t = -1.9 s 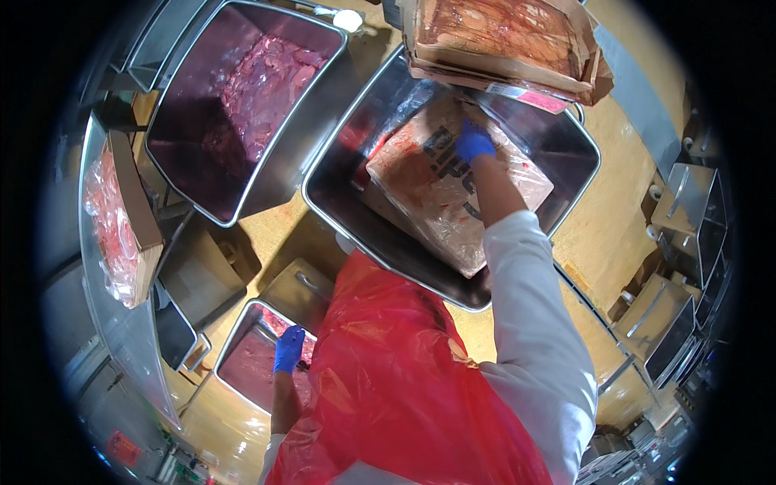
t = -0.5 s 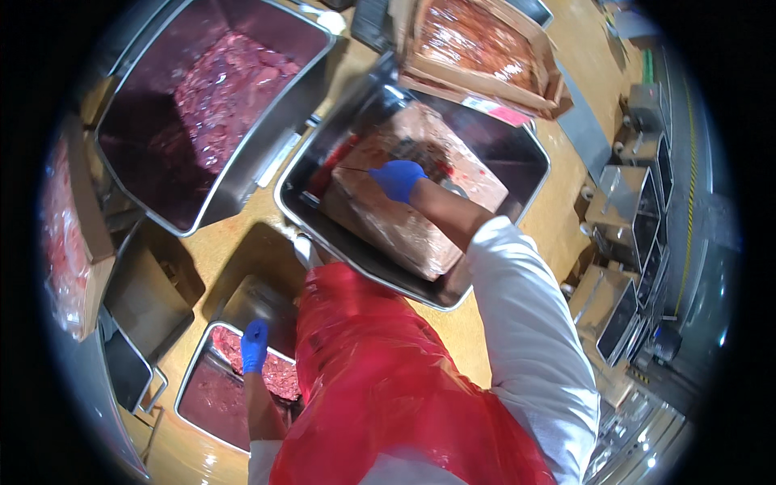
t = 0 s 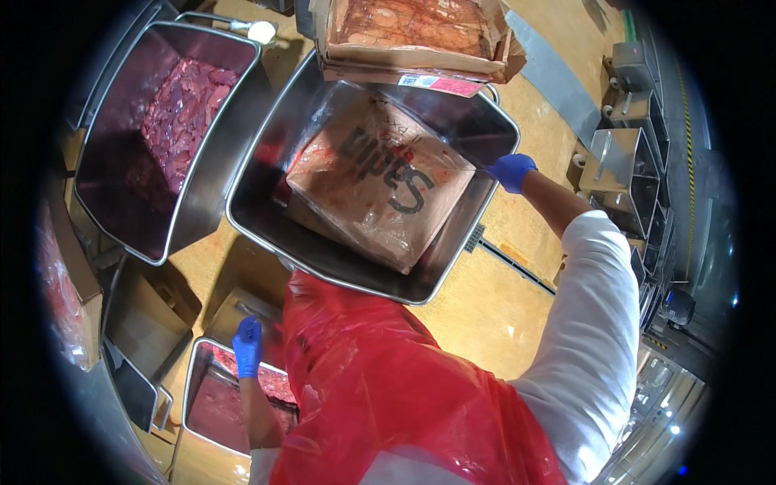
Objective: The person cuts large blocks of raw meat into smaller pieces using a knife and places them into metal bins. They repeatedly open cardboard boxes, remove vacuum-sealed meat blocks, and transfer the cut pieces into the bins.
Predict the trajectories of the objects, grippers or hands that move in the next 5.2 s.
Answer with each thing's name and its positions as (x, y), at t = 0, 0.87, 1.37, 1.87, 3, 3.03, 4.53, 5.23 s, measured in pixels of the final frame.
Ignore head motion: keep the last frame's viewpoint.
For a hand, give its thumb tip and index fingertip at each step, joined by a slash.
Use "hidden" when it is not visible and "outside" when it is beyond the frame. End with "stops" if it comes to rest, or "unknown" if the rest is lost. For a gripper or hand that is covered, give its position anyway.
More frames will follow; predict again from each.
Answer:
black-handled knife: (481, 169) (426, 293) (426, 301) (426, 292) (426, 303) (426, 303) (493, 248) (542, 241)
Sadia cardboard box lid: (381, 176) (381, 176) (381, 176) (380, 181) (380, 181) (381, 179) (434, 215) (567, 280)
left hand: (256, 324)/(253, 317) (337, 226)/(340, 221) (318, 252)/(315, 255) (295, 202)/(288, 204) (291, 178)/(305, 177) (291, 176)/(306, 175) (337, 241)/(351, 235) (573, 363)/(546, 319)
right hand: (502, 173)/(498, 173) (428, 331)/(439, 314) (426, 341)/(437, 324) (429, 331)/(439, 314) (426, 350)/(439, 332) (426, 350)/(439, 333) (489, 292)/(501, 273) (528, 279)/(539, 265)

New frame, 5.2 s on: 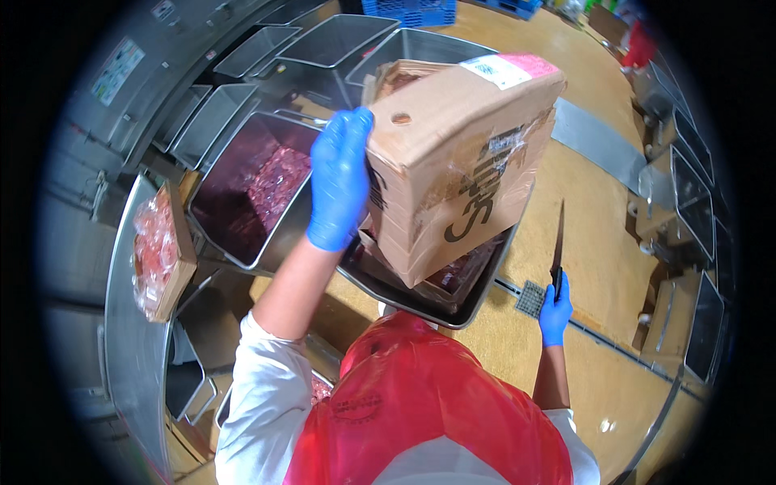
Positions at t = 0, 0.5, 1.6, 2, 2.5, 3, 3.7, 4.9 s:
black-handled knife: (559, 249) (512, 226) (495, 318) (488, 173) (499, 138) (451, 215) (458, 244) (380, 171)
Sadia cardboard box lid: (458, 164) (287, 47) (427, 72) (428, 77) (431, 85) (413, 95) stops
vacuum-sealed meat pack: hidden (448, 262) (448, 262) (448, 262) (448, 262) (448, 262) (446, 275) (349, 243)
left hand: (365, 116)/(375, 125) outside/(221, 5) (394, 129)/(391, 127) (401, 132)/(401, 132) (401, 146)/(399, 140) (360, 188)/(359, 180) (293, 383)/(295, 384) (353, 279)/(330, 254)
right hand: (554, 288)/(564, 274) (513, 252)/(521, 237) (465, 345)/(486, 343) (485, 191)/(497, 184) (503, 152)/(511, 154) (441, 249)/(445, 246) (461, 268)/(468, 261) (361, 230)/(374, 226)

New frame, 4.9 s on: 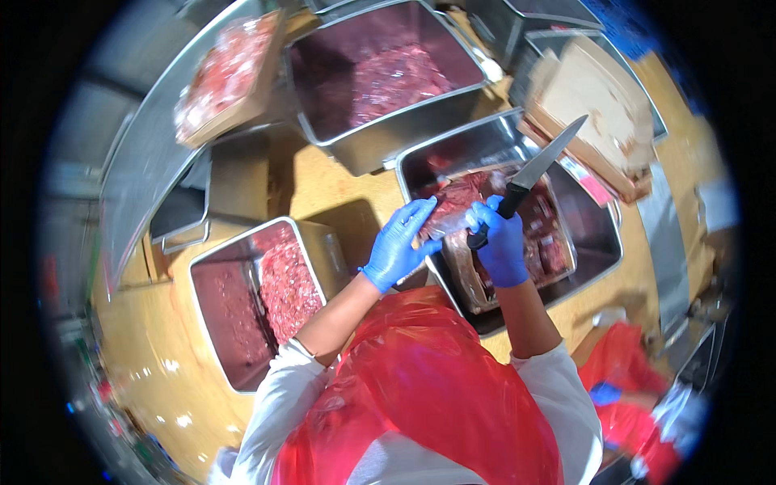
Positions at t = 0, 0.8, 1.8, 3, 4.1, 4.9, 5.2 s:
black-handled knife: (537, 167) (236, 278) (226, 246) (202, 271) (500, 253) (514, 211) (539, 197)
vacuum-sealed meat pack: (455, 206) (201, 304) (221, 306) (226, 325) (210, 77) hidden hidden
vacuum-sealed meat pack: (493, 230) (493, 230) (493, 230) (493, 230) (493, 230) (492, 252) (499, 239)
left hand: (433, 242)/(430, 205) (181, 289)/(180, 286) (197, 337)/(199, 332) (214, 335)/(213, 327) (218, 81)/(212, 66) (278, 270)/(278, 268) (343, 236)/(346, 228)
right hand: (478, 205)/(493, 212) (263, 282)/(271, 265) (256, 286)/(257, 279) (217, 291)/(217, 280) (479, 267)/(484, 271) (493, 234)/(502, 237) (505, 233)/(514, 234)

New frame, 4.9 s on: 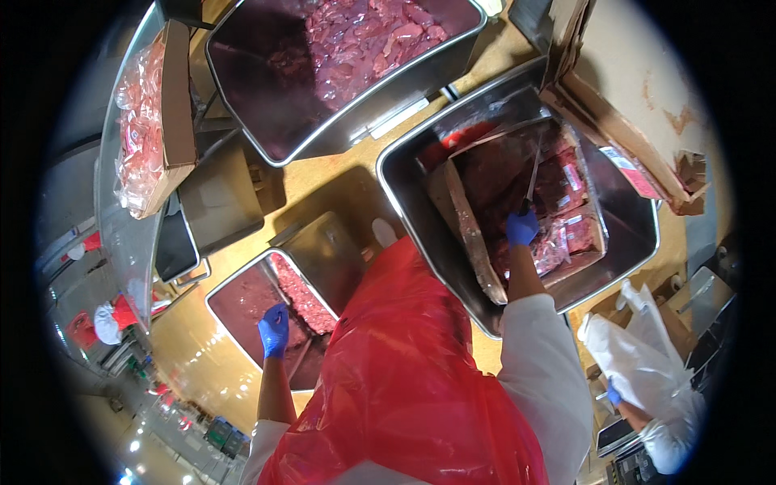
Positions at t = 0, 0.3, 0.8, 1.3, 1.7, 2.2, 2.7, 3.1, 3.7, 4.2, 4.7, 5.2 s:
black-handled knife: (533, 179) (566, 188) (360, 250) (216, 293) (172, 335) (170, 313) (266, 343) (223, 293) (238, 306) (175, 363) (223, 276) (549, 253)
vacuum-sealed meat pack: (509, 236) (513, 253) (327, 370) (257, 356) (235, 393) (229, 361) (252, 374) (259, 381) (238, 374) (234, 392) (252, 326) (85, 202)
left hand: (284, 311)/(283, 306) (335, 271)/(337, 260) (300, 310)/(299, 300) (258, 332)/(255, 326) (244, 380)/(225, 368) (241, 364)/(247, 363) (251, 366)/(250, 364) (264, 375)/(267, 372) (241, 383)/(239, 380) (246, 368)/(245, 370) (247, 320)/(248, 318) (104, 195)/(96, 191)
right hand: (510, 210)/(521, 211) (523, 234)/(535, 235) (389, 343)/(394, 324) (267, 333)/(264, 324) (227, 364)/(226, 360) (207, 328)/(208, 319) (281, 340)/(284, 320) (234, 295)/(241, 273) (269, 333)/(268, 325) (216, 375)/(211, 367) (260, 305)/(269, 288) (525, 261)/(521, 266)

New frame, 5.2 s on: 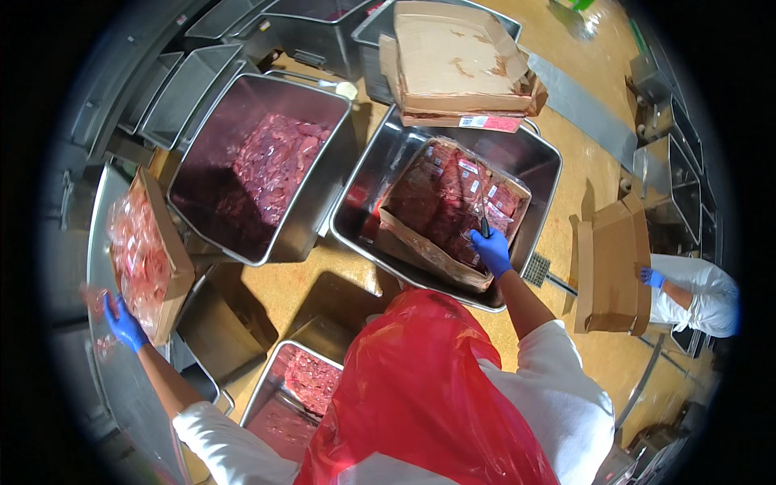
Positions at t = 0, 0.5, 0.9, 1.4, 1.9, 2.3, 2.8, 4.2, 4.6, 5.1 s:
black-handled knife: (483, 215) (455, 120) (436, 65) (483, 75) (441, 44) (433, 49) hidden (473, 237) (438, 187) (298, 294)
Sadia cardboard box lid: (458, 57) (458, 57) (451, 48) (437, 41) (429, 41) (436, 47) (415, 48) (426, 80) stops
vacuum-sealed meat pack: hidden hidden hidden hidden hidden hidden hidden (467, 236) (412, 230) (344, 351)
left hand: (118, 302)/(109, 300) (299, 284)/(298, 277) (300, 317)/(302, 318) (300, 303)/(302, 303) (300, 301)/(301, 301) (304, 315)/(305, 315) (311, 316)/(312, 318) (320, 345)/(317, 341) (353, 267)/(337, 241) (323, 382)/(318, 378)
right hand: (471, 231)/(473, 240) (447, 158)/(455, 156) (440, 101)/(448, 97) (466, 86)/(470, 86) (428, 78)/(442, 81) (429, 79)/(439, 80) (401, 98)/(415, 87) (464, 248)/(468, 249) (444, 245)/(446, 235) (349, 321)/(347, 318)

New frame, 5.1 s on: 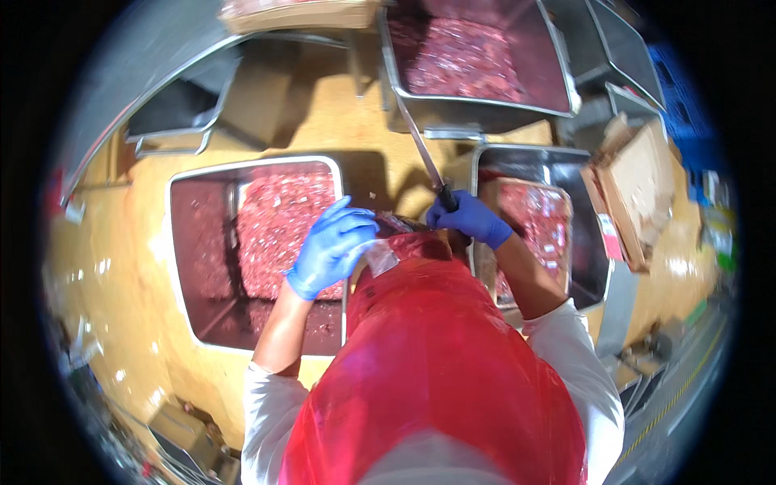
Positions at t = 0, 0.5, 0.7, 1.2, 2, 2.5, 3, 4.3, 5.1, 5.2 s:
black-handled knife: (424, 154) (173, 138) (142, 144) (273, 227) (302, 202) (253, 183) (168, 220) (542, 231) (572, 182) (560, 162)
vacuum-sealed meat pack: (394, 236) (214, 247) (208, 237) (230, 276) (250, 263) (236, 259) (209, 261) hidden hidden hidden
vacuum-sealed meat pack: hidden hidden hidden hidden hidden hidden hidden (504, 248) (539, 208) (523, 195)
left hand: (371, 245)/(373, 236) (196, 235)/(190, 231) (191, 271)/(190, 270) (212, 274)/(207, 274) (228, 273)/(229, 268) (202, 289)/(203, 284) (204, 254)/(187, 249) (352, 128)/(364, 96) (481, 194)/(491, 172) (511, 174)/(533, 143)
right hand: (435, 223)/(432, 218) (203, 206)/(214, 199) (179, 200)/(188, 189) (312, 223)/(327, 203) (314, 227)/(316, 225) (266, 229)/(269, 218) (192, 250)/(195, 235) (522, 244)/(528, 248) (550, 230)/(556, 226) (534, 223)/(543, 218)

